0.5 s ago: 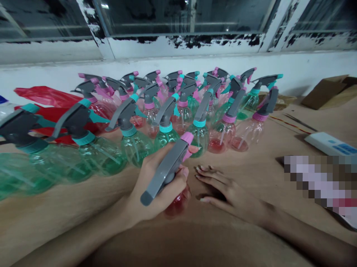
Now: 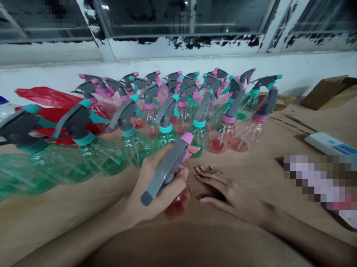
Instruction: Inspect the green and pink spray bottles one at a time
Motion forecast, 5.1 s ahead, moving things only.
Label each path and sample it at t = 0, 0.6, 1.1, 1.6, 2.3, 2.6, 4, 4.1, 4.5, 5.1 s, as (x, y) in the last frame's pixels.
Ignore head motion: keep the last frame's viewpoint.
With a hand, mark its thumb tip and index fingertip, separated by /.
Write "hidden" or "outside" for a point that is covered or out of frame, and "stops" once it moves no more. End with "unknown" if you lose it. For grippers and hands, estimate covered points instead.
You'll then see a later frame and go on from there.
pink spray bottle with grey trigger head: (173, 184) (173, 184) (173, 184) (170, 185) (171, 185) (171, 185) (169, 185) (168, 187) (170, 188) (171, 191)
left hand: (185, 170)/(192, 169) (184, 169)/(192, 169) (184, 170)/(190, 170) (182, 171)/(191, 167) (182, 169)/(188, 169) (183, 170)/(189, 170) (180, 170)/(189, 169) (180, 173)/(190, 171) (182, 171)/(197, 155) (182, 171)/(190, 171)

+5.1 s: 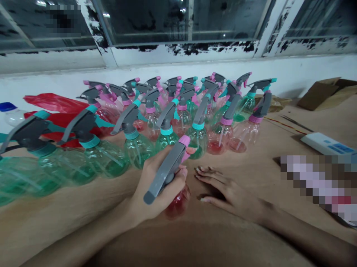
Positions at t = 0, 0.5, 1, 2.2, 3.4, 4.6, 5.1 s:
pink spray bottle with grey trigger head: (173, 185) (183, 186) (239, 175) (276, 121) (276, 129) stops
left hand: (183, 170)/(190, 170) (191, 170)/(197, 170) (252, 162)/(251, 148) (252, 196)/(271, 180) (167, 197)/(178, 185) outside outside
right hand: (206, 201)/(197, 177) (206, 206)/(197, 174) (243, 225)/(233, 167) (271, 130)/(275, 116) (193, 191)/(188, 180) outside outside/(19, 251)

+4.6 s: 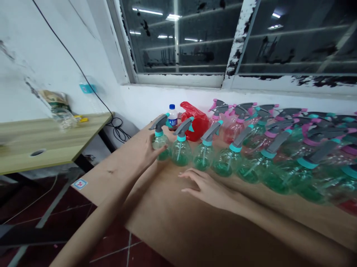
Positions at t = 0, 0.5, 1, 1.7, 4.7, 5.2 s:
green spray bottle with grey trigger head: (161, 141) (159, 167) (271, 208) outside outside outside
left hand: (164, 142)/(159, 134) (166, 172)/(154, 159) (256, 221)/(224, 189) outside/(332, 180) (330, 198)/(343, 187) (328, 197)/(336, 186)
right hand: (185, 191)/(180, 178) (190, 203)/(187, 185) (235, 234)/(234, 181) (298, 247)/(288, 193) (303, 239)/(286, 203) (303, 239)/(288, 203)

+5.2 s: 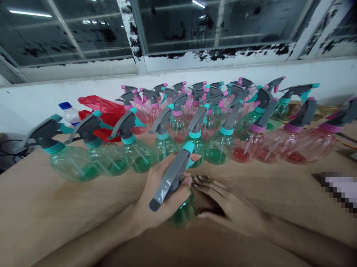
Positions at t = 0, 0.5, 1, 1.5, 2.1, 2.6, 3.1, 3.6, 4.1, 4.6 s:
green spray bottle with grey trigger head: (178, 194) (179, 195) (179, 194) (179, 195) (174, 187) (176, 190) (176, 190) (176, 190) (176, 190) (173, 186)
left hand: (187, 179)/(198, 163) (188, 178)/(200, 161) (188, 179)/(199, 166) (186, 181)/(198, 163) (181, 173)/(191, 160) (186, 174)/(193, 162) (187, 175)/(192, 171) (186, 176)/(196, 164) (187, 174)/(195, 165) (183, 170)/(190, 156)
right hand: (203, 217)/(193, 184) (202, 218)/(193, 185) (203, 217)/(194, 185) (203, 216)/(193, 185) (205, 208)/(197, 181) (205, 205)/(198, 181) stops

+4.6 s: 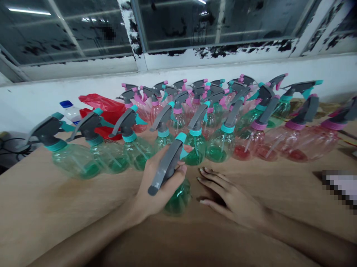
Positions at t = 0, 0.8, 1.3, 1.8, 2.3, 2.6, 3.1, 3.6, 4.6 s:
left hand: (183, 167)/(190, 153) (186, 167)/(190, 166) (185, 165)/(190, 167) (185, 166)/(187, 168) (182, 171)/(193, 168) (181, 168)/(187, 169) stops

